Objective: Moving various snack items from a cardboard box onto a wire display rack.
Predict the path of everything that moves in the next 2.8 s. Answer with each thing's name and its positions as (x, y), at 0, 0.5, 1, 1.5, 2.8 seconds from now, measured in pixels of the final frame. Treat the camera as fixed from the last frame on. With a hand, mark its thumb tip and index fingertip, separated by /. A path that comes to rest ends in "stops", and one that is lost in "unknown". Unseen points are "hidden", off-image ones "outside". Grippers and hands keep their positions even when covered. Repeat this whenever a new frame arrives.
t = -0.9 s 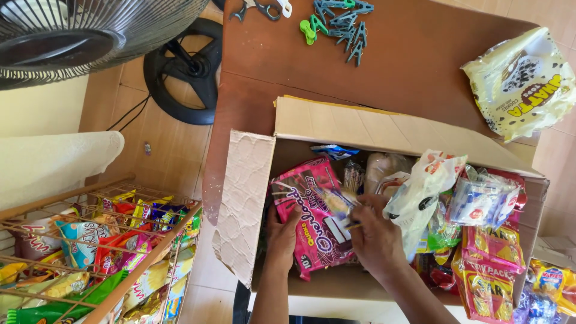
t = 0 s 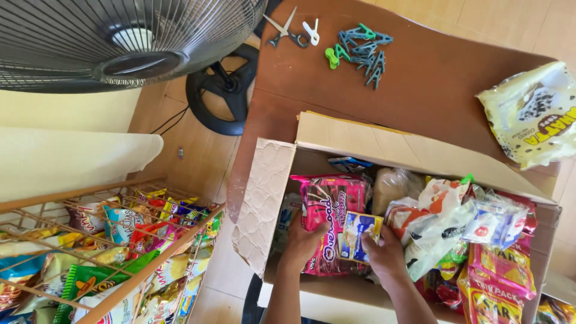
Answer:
pink Overload wafer pack: (331, 223) (341, 234) outside hidden hidden
small blue and yellow packet: (361, 237) (377, 241) (320, 232) (69, 193) hidden
left hand: (329, 224)/(320, 210) (340, 247)/(313, 219) outside unknown
right hand: (362, 232)/(363, 224) (389, 237)/(384, 228) unknown

